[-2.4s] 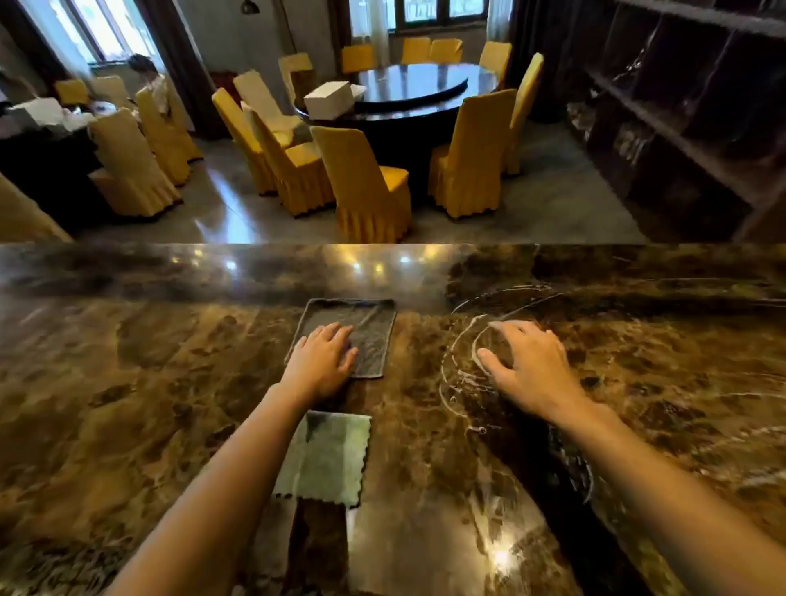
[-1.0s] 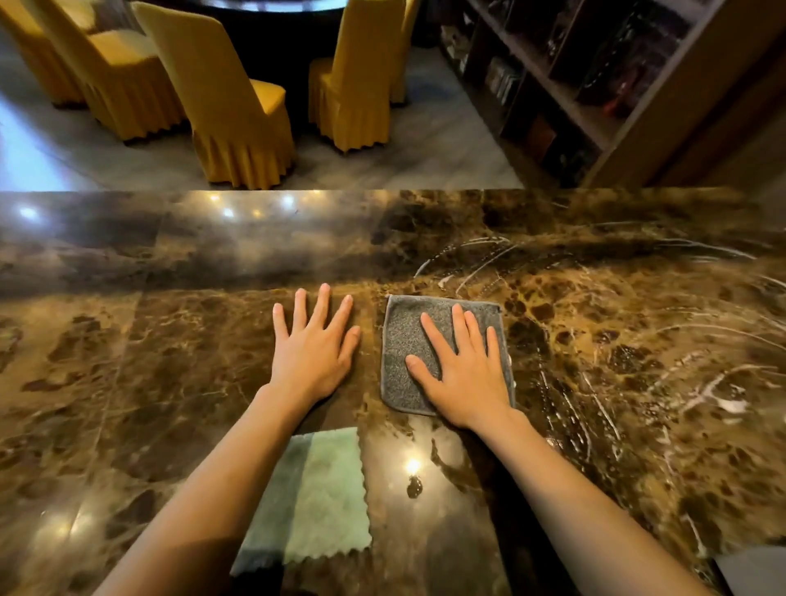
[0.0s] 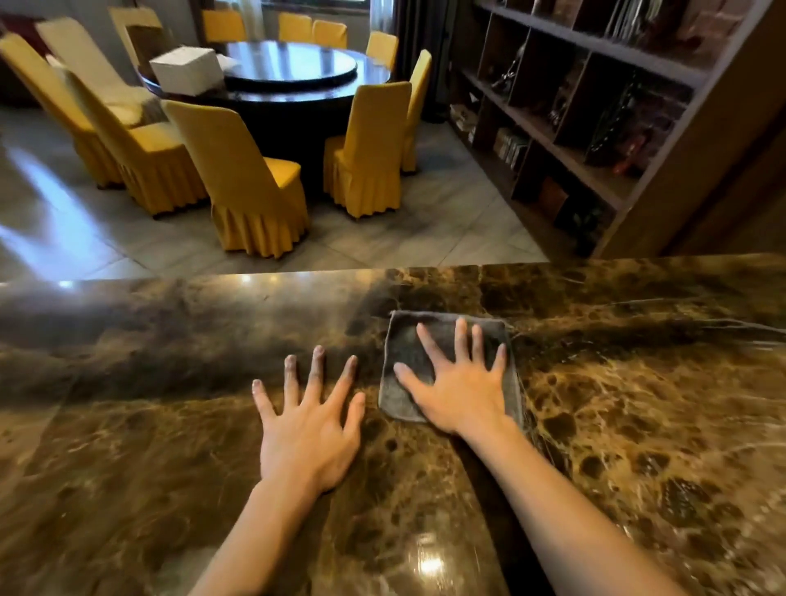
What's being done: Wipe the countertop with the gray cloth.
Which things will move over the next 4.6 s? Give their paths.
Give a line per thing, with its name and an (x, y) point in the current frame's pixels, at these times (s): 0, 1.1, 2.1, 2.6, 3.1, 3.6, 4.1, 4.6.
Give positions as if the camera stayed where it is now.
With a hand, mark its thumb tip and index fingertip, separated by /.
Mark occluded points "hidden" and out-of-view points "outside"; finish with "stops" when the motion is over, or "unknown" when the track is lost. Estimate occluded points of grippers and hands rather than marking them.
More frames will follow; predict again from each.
gray cloth: (450, 367) outside (512, 329) (512, 307) (641, 560) outside (650, 437) (560, 289)
left hand: (359, 394)/(351, 351) (435, 542)/(413, 476) (453, 357)/(439, 322) (452, 335)/(438, 304) (529, 532)/(501, 466) outside/(525, 564) (536, 429)/(506, 382) (515, 360)/(490, 323)
right hand: (400, 361)/(424, 321) outside (469, 326)/(485, 295) (474, 306)/(488, 279) (586, 575)/(580, 484) outside (599, 437)/(597, 382) (524, 277)/(533, 257)

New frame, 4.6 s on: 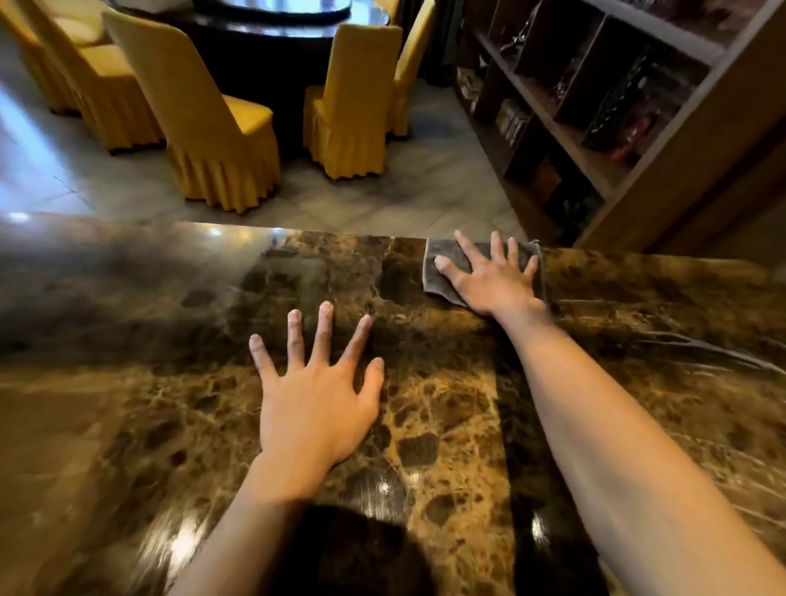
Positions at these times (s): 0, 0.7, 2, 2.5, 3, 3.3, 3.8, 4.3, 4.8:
gray cloth: (484, 275) outside (542, 277) (639, 486) outside outside (627, 296) (645, 341) outside
left hand: (379, 359)/(365, 309) (384, 370)/(363, 327) (386, 356)/(371, 308) (412, 380)/(397, 336) (597, 441)/(566, 382) (600, 443)/(566, 383) (595, 426)/(577, 370) (591, 425)/(568, 372) (736, 575)/(695, 492)
right hand: (440, 256)/(461, 234) outside (502, 259)/(519, 238) (591, 496)/(595, 425) outside outside/(737, 577) (584, 286)/(592, 259) (608, 345)/(606, 306) outside

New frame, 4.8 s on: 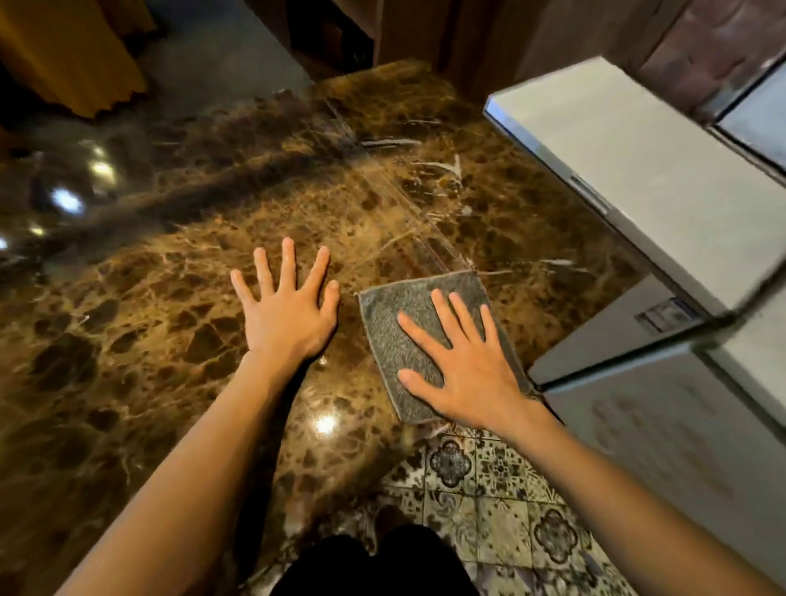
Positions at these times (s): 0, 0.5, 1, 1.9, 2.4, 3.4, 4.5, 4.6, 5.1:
gray cloth: (438, 347) (450, 374) (405, 216) (344, 111) (499, 260) (412, 117) (528, 213) (551, 252) (425, 449)
left hand: (336, 283)/(322, 248) (336, 276)/(321, 243) (334, 226)/(314, 198) (328, 199)/(305, 173) (416, 254)/(392, 224) (402, 177)/(376, 153) (420, 236)/(396, 210) (418, 268)/(394, 239) (392, 459)/(362, 425)
right hand: (402, 368)/(404, 312) (414, 404)/(420, 342) (367, 234)/(371, 191) (312, 126)/(317, 100) (462, 284)/(456, 238) (378, 131)/(376, 103) (490, 239)/(476, 200) (506, 279)/(494, 234) (408, 469)/(383, 445)

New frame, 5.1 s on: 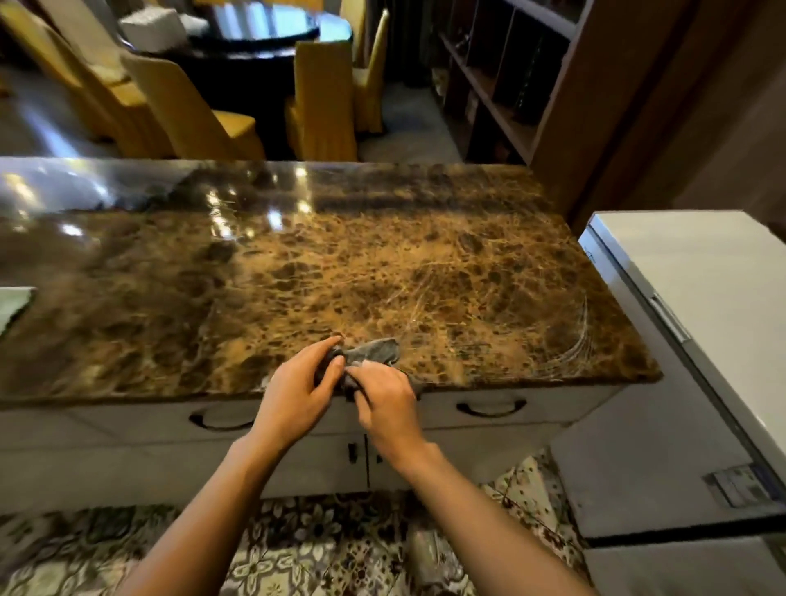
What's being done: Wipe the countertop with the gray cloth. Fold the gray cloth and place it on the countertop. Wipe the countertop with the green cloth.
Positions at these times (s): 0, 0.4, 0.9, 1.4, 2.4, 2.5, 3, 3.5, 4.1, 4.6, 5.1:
gray cloth: (364, 361) (291, 378) (182, 372) (34, 407) (3, 240) (17, 214) (68, 229) stops
light green cloth with scalloped edges: (10, 305) (10, 305) (10, 305) (10, 305) (10, 305) (10, 305) (10, 305) outside (168, 340) (193, 352) (216, 316)
left hand: (342, 361)/(338, 338) (249, 350)/(248, 332) (146, 304)/(153, 298) outside outside outside outside outside (30, 299)/(58, 280) (121, 270)/(136, 249) (150, 248)/(156, 227)
right hand: (356, 397)/(348, 370) (291, 343)/(270, 343) (166, 335)/(160, 336) (51, 370)/(29, 373) outside outside (43, 235)/(44, 236) outside (118, 300)/(177, 282) (157, 306)/(210, 288) (179, 289)/(200, 294)

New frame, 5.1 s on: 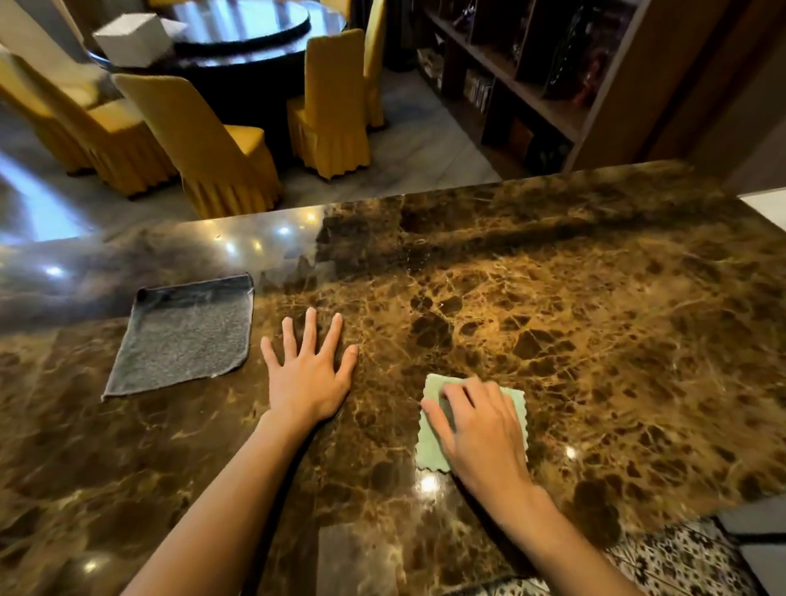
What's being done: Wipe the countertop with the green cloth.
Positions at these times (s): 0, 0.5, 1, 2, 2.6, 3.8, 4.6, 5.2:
light green cloth with scalloped edges: (472, 425) (423, 288) (408, 207) (619, 504) (510, 231) (664, 440) (578, 283) (523, 187)
left hand: (353, 346)/(337, 312) (360, 274)/(347, 249) (360, 272)/(349, 247) (474, 343)/(449, 312) (472, 256)/(454, 234) (523, 315)/(499, 289) (521, 293)/(501, 266) (510, 261)/(492, 235)
right hand: (432, 404)/(447, 401) (399, 287)/(395, 261) (387, 211)/(385, 195) (582, 507)/(570, 455) (485, 237)/(478, 218) (639, 452)/(618, 404) (549, 288)/(537, 262) (500, 188)/(495, 175)

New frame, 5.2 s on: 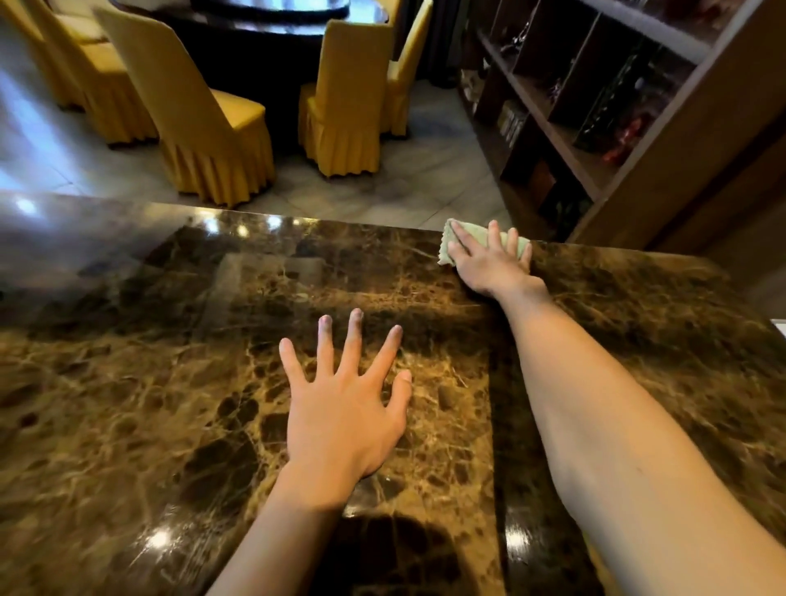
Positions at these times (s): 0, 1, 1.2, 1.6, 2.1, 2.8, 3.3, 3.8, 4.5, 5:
light green cloth with scalloped edges: (484, 248) outside outside outside (576, 369) (543, 255) (641, 446) outside outside (579, 293)
left hand: (408, 369)/(397, 318) (512, 574)/(491, 492) (515, 578)/(494, 493) (516, 556)/(495, 477) (504, 405)/(487, 353) (504, 368)/(487, 321) (587, 480)/(553, 413) outside (680, 569)/(625, 482) (588, 363)/(560, 320)
right hand: (454, 241)/(455, 221) outside outside outside (540, 365)/(535, 326) (517, 250)/(516, 229) (618, 453)/(587, 396) outside (722, 595)/(699, 514) (551, 293)/(546, 260)

